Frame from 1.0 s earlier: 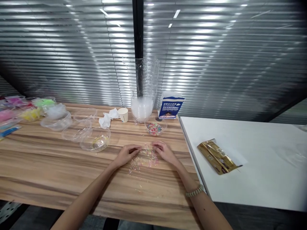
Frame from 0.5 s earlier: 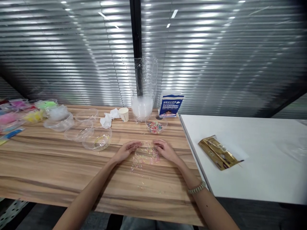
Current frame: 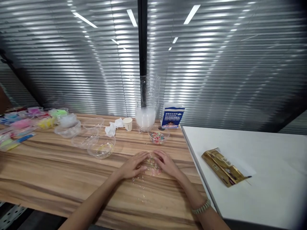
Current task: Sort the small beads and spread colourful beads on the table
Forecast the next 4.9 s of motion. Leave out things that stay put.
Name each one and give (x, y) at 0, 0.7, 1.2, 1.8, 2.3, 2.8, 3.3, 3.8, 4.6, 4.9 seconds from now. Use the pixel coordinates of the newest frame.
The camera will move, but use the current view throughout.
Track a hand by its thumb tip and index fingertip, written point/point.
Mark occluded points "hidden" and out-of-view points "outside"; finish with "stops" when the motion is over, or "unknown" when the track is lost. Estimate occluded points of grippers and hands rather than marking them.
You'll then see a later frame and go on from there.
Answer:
left hand: (146, 169)/(150, 155) (144, 162)/(148, 155) (145, 165)/(149, 154) (140, 178)/(144, 159) (131, 196)/(134, 175) (130, 198)/(132, 176) unknown
right hand: (154, 158)/(151, 152) (150, 162)/(147, 153) (149, 166)/(146, 154) (151, 161)/(148, 151) (152, 158)/(148, 150) (153, 157)/(148, 151) (154, 156)/(149, 151) (162, 211)/(155, 188) (161, 215)/(153, 197) (160, 216)/(151, 199)

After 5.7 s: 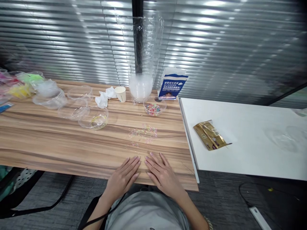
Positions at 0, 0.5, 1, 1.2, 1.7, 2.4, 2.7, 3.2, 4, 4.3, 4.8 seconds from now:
clear plastic bowl with yellow beads: (94, 119) (94, 119) (94, 119) (94, 119) (95, 119) (118, 168) outside (110, 223) (38, 123) stops
clear plastic bowl: (73, 112) (73, 112) (73, 112) (73, 112) (73, 112) (73, 112) (73, 112) (73, 112) (73, 112) (72, 115) (108, 216)
left hand: (137, 175)/(142, 162) (133, 176)/(140, 164) (135, 181)/(140, 167) (123, 172)/(128, 159) (98, 129)/(96, 127) (100, 199)/(105, 199) outside outside (48, 125)/(46, 122) (77, 118)/(78, 119) outside
right hand: (149, 174)/(143, 163) (153, 174)/(147, 161) (149, 180)/(144, 165) (150, 180)/(145, 165) (145, 181)/(141, 167) (143, 186)/(139, 171) (138, 189)/(134, 172) (134, 186)/(130, 170) (131, 181)/(126, 171) (131, 183)/(126, 172) (134, 183)/(130, 168)

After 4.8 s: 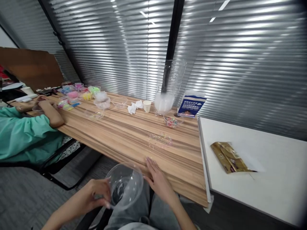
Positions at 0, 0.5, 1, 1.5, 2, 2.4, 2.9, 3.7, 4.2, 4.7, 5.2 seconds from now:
clear plastic bowl: (124, 187) (135, 191) (133, 188) (133, 192) (128, 183) (125, 180) (136, 153) (132, 122) stops
left hand: (111, 203)/(108, 208) (127, 204)/(127, 210) (123, 203)/(123, 208) (123, 205)/(123, 211) (115, 199)/(115, 203) (112, 197)/(114, 200) (128, 166)/(131, 167) (136, 130)/(136, 127) (158, 142)/(162, 145) (157, 142)/(159, 146) (156, 143)/(158, 146)
right hand: (146, 174)/(145, 158) (146, 178)/(147, 157) (145, 179)/(143, 161) (132, 201)/(126, 184) (147, 172)/(142, 166) (147, 147)/(144, 149) (152, 137)/(151, 139) (167, 145)/(166, 146) (169, 146)/(167, 147) (174, 139)/(172, 140) (174, 138)/(170, 139)

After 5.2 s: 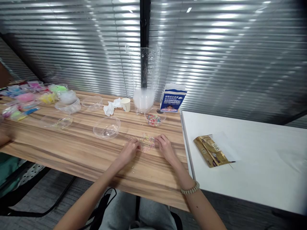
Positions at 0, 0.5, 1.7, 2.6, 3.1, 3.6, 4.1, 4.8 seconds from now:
left hand: (138, 149)/(140, 151) (143, 143)/(142, 143) (140, 144)/(144, 142) (148, 163)/(151, 155) (148, 162)/(154, 160) (145, 162)/(150, 157) (140, 167)/(145, 163) (134, 160)/(136, 155)
right hand: (157, 140)/(153, 141) (153, 144)/(152, 145) (149, 145)/(145, 143) (151, 148)/(150, 150) (152, 147)/(150, 149) (151, 154)/(149, 154) (150, 151)/(148, 154) (150, 150)/(146, 151)

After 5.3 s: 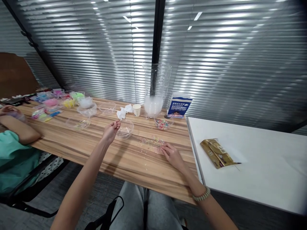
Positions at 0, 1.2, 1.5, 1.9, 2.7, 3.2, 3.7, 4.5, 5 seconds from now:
clear plastic bowl: (107, 109) (107, 109) (107, 109) (107, 109) (105, 106) (95, 119) (115, 158) (115, 152) (115, 152)
left hand: (117, 123)/(119, 120) (107, 128)/(107, 124) (114, 138)/(115, 138) (112, 138)/(113, 140) (113, 112)/(111, 111) (93, 135)/(95, 135) (107, 176)/(111, 175) (131, 175)/(139, 170) (139, 155)/(142, 152)
right hand: (163, 149)/(159, 150) (162, 150)/(158, 152) (162, 150)/(158, 152) (162, 150)/(158, 151) (167, 140)/(165, 142) (168, 140)/(166, 142) (153, 158)/(150, 159) (150, 155)/(148, 157) (150, 153)/(146, 154)

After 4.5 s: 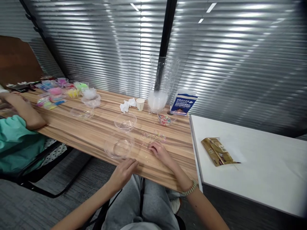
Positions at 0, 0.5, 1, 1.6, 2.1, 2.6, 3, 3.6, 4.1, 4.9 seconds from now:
left hand: (132, 165)/(139, 161) (140, 148)/(143, 145) (142, 146)/(144, 145) (143, 147)/(146, 144) (143, 148)/(145, 144) (142, 150)/(144, 145) (141, 151)/(144, 147) (137, 151)/(141, 142) (138, 152)/(144, 146) (146, 149)/(149, 149)
right hand: (151, 148)/(149, 150) (151, 147)/(147, 147) (149, 148)/(147, 149) (146, 149)/(144, 144) (146, 149)/(145, 144) (146, 149)/(145, 144) (145, 151)/(143, 146) (146, 152)/(143, 146) (147, 150)/(144, 146) (149, 149)/(145, 149)

